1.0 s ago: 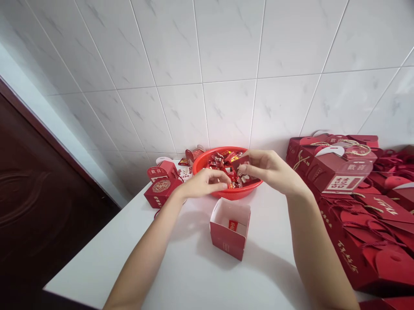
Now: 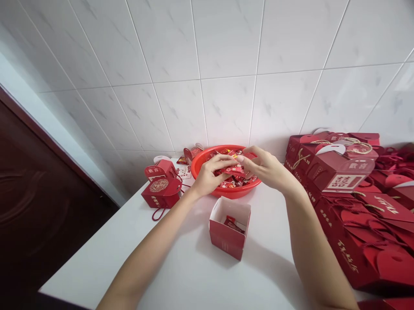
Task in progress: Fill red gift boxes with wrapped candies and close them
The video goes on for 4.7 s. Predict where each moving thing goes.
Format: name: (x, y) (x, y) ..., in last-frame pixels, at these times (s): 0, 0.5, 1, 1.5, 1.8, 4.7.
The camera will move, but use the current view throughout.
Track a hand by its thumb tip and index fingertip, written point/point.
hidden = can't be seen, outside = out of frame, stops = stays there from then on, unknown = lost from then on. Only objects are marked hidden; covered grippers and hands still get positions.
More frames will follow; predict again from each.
red gift box with double-happiness print: (230, 228) (230, 228) (227, 231) (232, 230) (235, 232) (382, 174)
red wrapped candy with white print: (234, 171) (227, 221) (227, 221) hidden hidden hidden
left hand: (233, 171)/(238, 164) (219, 195)/(223, 192) (217, 226)/(221, 216) (226, 224)/(233, 202) (230, 234)/(234, 216) (185, 193)/(181, 176)
right hand: (237, 158)/(239, 157) (234, 204)/(225, 198) (242, 226)/(236, 208) (236, 224)/(232, 205) (244, 224)/(239, 211) (249, 136)/(249, 126)

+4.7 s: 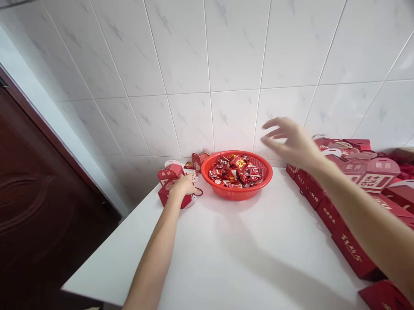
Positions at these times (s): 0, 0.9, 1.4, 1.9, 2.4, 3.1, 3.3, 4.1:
red gift box with round emblem and cord handles: (176, 195) (221, 213) (233, 222) (229, 231) (237, 223) (242, 221) stops
left hand: (199, 193)/(193, 179) (217, 188)/(223, 195) (230, 205)/(229, 201) (209, 227)/(220, 206) (222, 220)/(221, 206) (233, 188)/(233, 187) (232, 194)/(239, 185) (242, 179)/(240, 171)
right hand: (262, 139)/(261, 132) (223, 213)/(218, 205) (249, 205)/(240, 207) (253, 213)/(245, 208) (258, 208)/(251, 210) (248, 164)/(247, 162) (248, 165)/(248, 163) (243, 164)/(244, 168)

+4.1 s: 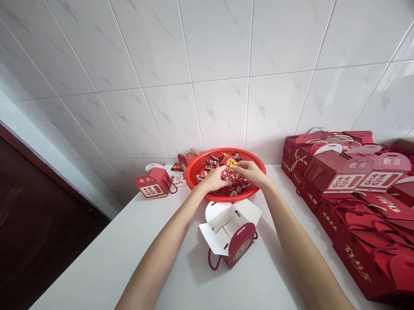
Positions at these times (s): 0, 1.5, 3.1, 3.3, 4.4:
left hand: (231, 183)/(229, 174) (224, 198)/(229, 199) (239, 197)/(245, 190) (238, 196)/(246, 193) (234, 171)/(237, 156)
right hand: (232, 167)/(233, 171) (238, 169)/(238, 167) (241, 159)/(242, 159) (242, 156)/(243, 159) (237, 159)/(238, 164)

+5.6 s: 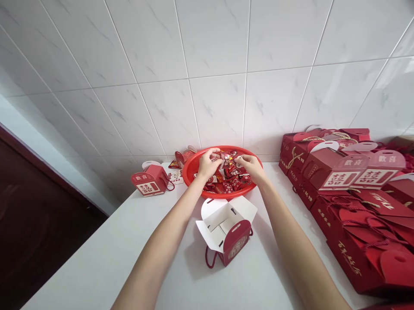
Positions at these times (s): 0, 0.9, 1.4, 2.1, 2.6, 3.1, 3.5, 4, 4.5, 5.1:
handful of red wrapped candies: (239, 160) (238, 159) (248, 155) (245, 156) stops
left hand: (220, 161)/(221, 151) (230, 163)/(229, 152) (232, 183)/(241, 180) (239, 159)/(233, 160) (237, 159)/(232, 162) (236, 155)/(234, 158) (230, 149)/(231, 154) (215, 169)/(215, 170) (219, 174)/(218, 174) (213, 183)/(223, 180)
right hand: (232, 158)/(236, 164) (230, 161)/(231, 159) (242, 152)/(244, 150) (239, 153)/(238, 152) stops

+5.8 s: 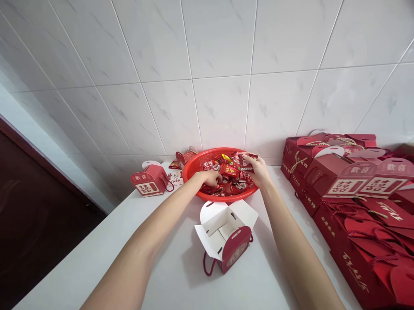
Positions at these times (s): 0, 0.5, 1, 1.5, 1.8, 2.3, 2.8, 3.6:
left hand: (213, 188)/(219, 187) (222, 178)/(222, 169) (225, 179)/(222, 163) (221, 177)/(223, 168) (221, 177)/(219, 172) (221, 165)/(221, 157) (224, 161)/(223, 160) (227, 164)/(225, 166)
right hand: (241, 155)/(241, 155) (241, 155)/(241, 155) (241, 155)/(241, 155) (241, 156)/(240, 155) (241, 156)/(240, 155) (236, 160)/(234, 160) (233, 162)/(232, 161) (233, 162)/(232, 161)

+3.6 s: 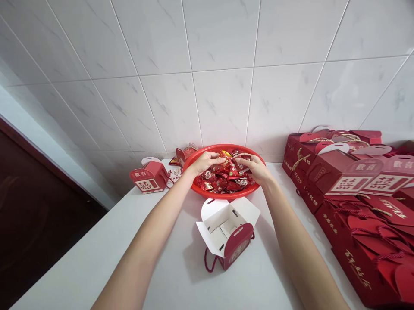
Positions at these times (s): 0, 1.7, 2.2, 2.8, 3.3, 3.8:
left hand: (228, 161)/(226, 163) (226, 157)/(225, 162) (224, 155)/(220, 160) (226, 156)/(223, 162) (227, 171)/(227, 165) unknown

